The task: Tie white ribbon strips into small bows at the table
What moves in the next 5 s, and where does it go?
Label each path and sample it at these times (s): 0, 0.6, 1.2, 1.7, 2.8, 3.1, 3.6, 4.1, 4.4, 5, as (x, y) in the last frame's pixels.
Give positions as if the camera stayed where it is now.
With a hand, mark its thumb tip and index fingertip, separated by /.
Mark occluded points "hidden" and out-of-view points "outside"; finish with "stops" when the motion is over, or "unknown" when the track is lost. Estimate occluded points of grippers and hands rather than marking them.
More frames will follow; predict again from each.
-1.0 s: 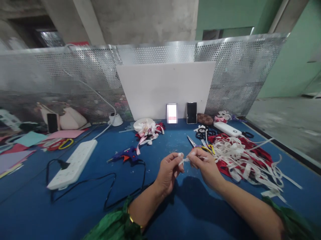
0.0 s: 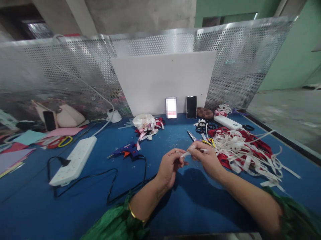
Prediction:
white ribbon strip: (185, 154) (185, 149) (181, 149) (183, 147) (180, 152) (181, 152) (184, 154) (185, 154) (186, 152) (184, 155)
left hand: (183, 154)/(185, 154) (185, 152)/(184, 156) (182, 148)/(181, 151) (184, 150)/(182, 152) (186, 155)/(185, 156) (185, 153)/(184, 155) (186, 157)/(185, 156) (184, 152)/(184, 151) (186, 154)/(184, 154) (182, 148)/(183, 161)
right hand: (190, 149)/(193, 155) (190, 147)/(188, 143) (189, 146)/(191, 150) (190, 147)/(189, 147) (187, 154)/(185, 154) (188, 154)/(183, 154) (186, 154)/(187, 158) (189, 152)/(189, 155) stops

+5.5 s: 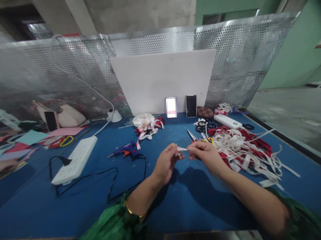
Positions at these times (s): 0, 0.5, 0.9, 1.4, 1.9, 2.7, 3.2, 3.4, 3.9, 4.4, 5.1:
white ribbon strip: (181, 149) (180, 150) (180, 153) (180, 159) (182, 157) (189, 157) (181, 149) (180, 149) (179, 150) (179, 147) (180, 153)
left hand: (179, 146)/(178, 155) (175, 145)/(175, 155) (177, 144)/(178, 155) (178, 146)/(176, 156) (178, 145)/(183, 154) (188, 154)/(186, 157) (184, 152)/(181, 154) (184, 152)/(179, 156) (183, 150)/(180, 153) (182, 148)/(179, 151) (182, 153)/(179, 154)
right hand: (187, 148)/(189, 153) (189, 145)/(191, 152) (186, 153)/(184, 153) (184, 157)/(186, 164) (183, 156)/(188, 161) (187, 148)/(189, 153) (184, 158)/(184, 163) (185, 162)/(184, 165) (238, 117)/(218, 118) (190, 158)/(189, 152) (184, 166)/(185, 169)

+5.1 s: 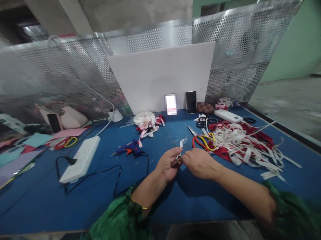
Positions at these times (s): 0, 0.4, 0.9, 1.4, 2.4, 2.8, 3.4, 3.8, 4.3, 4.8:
white ribbon strip: (181, 149) (180, 149) (190, 149) (185, 148) (182, 153) (182, 153) (185, 155) (185, 153) (182, 148) (184, 152)
left hand: (183, 149)/(180, 150) (177, 140)/(183, 141) (187, 149)/(185, 143) (186, 151)/(185, 152) (186, 148)/(183, 152) (186, 147)/(183, 151) (189, 155)/(184, 156) (188, 158)/(183, 158) (187, 153)/(184, 152) (185, 149)/(182, 152)
right hand: (186, 162)/(186, 164) (185, 150)/(184, 150) (187, 146)/(189, 149) (185, 148)/(186, 148) (191, 142)/(190, 141) (203, 129)/(200, 128) (189, 149)/(190, 153) (186, 149)/(190, 154) (187, 146)/(190, 151) (182, 156)/(189, 161)

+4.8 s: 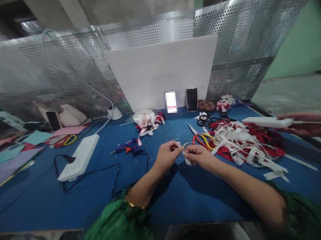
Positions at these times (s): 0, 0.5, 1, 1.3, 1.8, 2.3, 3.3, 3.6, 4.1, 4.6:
white ribbon strip: (184, 151) (183, 150) (189, 147) (187, 146) (186, 150) (186, 149) (184, 147) (184, 146) (185, 147) (184, 151)
left hand: (185, 148)/(182, 150) (185, 151)/(184, 150) (185, 149)/(185, 142) (183, 149)/(186, 142) (181, 149)/(185, 141) (180, 147)/(181, 138) (183, 145)/(183, 146) (186, 145)/(185, 148) (185, 146)/(184, 148) (185, 145)/(183, 151)
right hand: (182, 155)/(189, 160) (185, 150)/(184, 145) (189, 143)/(190, 148) (187, 147)/(187, 149) (187, 149)/(185, 152) (186, 149)/(187, 152) (188, 144)/(189, 146) (188, 144)/(187, 146) (182, 151)/(187, 158) (184, 153)/(189, 160)

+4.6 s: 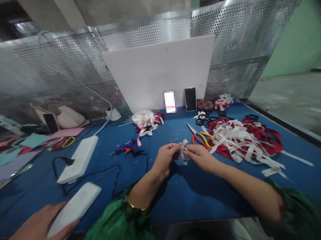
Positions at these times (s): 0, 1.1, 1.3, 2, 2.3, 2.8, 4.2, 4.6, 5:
white ribbon strip: (183, 150) (181, 146) (181, 146) (180, 143) (179, 145) (183, 148) (183, 145) stops
right hand: (183, 152)/(188, 159) (185, 150)/(190, 158) (187, 149)/(193, 157) (189, 143)/(187, 138) (185, 147)/(188, 148) (188, 149)/(190, 150) (189, 145)/(190, 148) (190, 144)/(191, 148) (189, 147)/(190, 147)

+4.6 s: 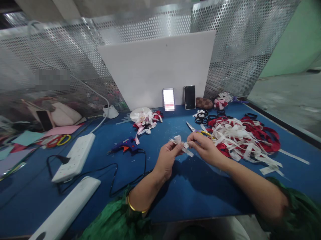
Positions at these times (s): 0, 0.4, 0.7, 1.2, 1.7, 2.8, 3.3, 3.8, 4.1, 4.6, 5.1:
white ribbon strip: (183, 145) (180, 144) (185, 145) (186, 147) (185, 148) (183, 145) (184, 144) (185, 147) (188, 148) (191, 148) (188, 147)
left hand: (185, 144)/(185, 144) (186, 144)/(184, 145) (184, 142)/(183, 142) (187, 146)/(186, 148) (186, 145)/(185, 146) (183, 143)/(182, 144) (186, 144)/(186, 145) (187, 145)/(186, 147) (190, 147)/(189, 153) (190, 147)/(189, 153) (188, 145)/(188, 149)

